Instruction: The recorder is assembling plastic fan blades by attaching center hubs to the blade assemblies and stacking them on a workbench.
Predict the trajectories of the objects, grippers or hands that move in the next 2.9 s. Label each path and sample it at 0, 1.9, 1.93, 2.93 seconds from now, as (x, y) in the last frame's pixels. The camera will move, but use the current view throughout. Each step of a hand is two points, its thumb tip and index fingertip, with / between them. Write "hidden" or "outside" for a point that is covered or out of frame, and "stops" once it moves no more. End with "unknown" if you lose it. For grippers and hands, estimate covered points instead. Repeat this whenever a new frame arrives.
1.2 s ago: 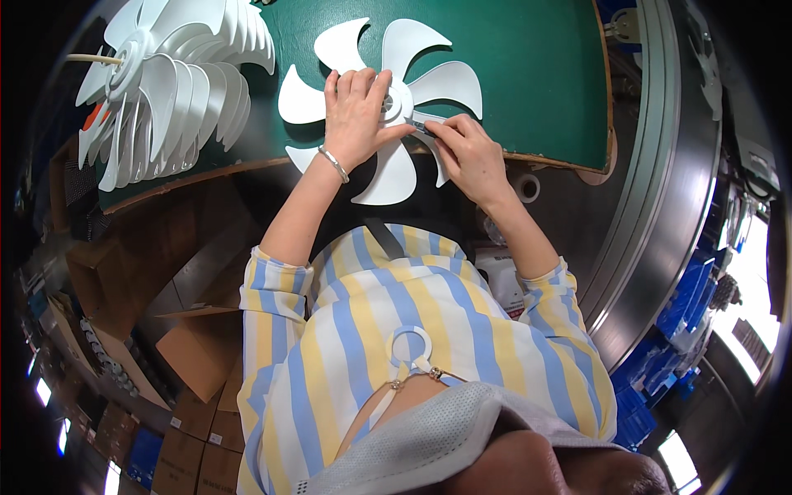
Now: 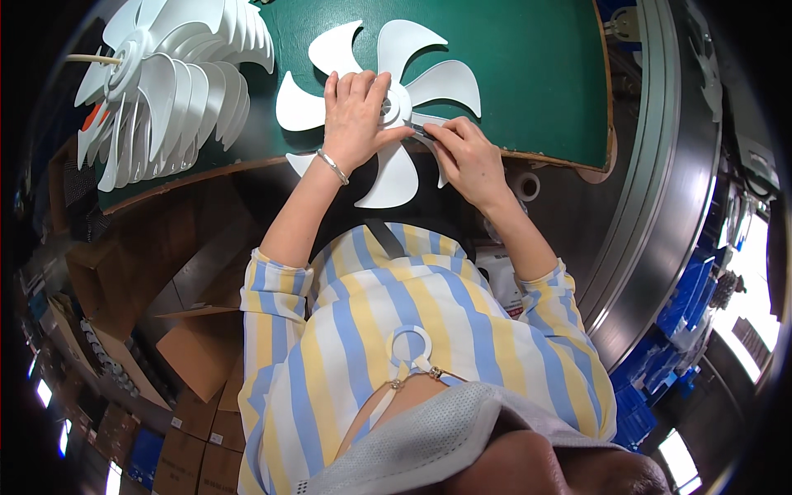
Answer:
white plastic seven-blade fan: (385, 106) (436, 36) (435, 32) (401, 87)
small black trimming knife: (422, 130) (569, 122) (570, 111) (485, 127)
left hand: (409, 131)/(388, 75) (327, 93)/(315, 89) (326, 95)/(313, 90) (387, 119)/(391, 105)
right hand: (436, 147)/(428, 130) (530, 114)/(538, 94) (527, 109)/(533, 93) (466, 131)/(468, 130)

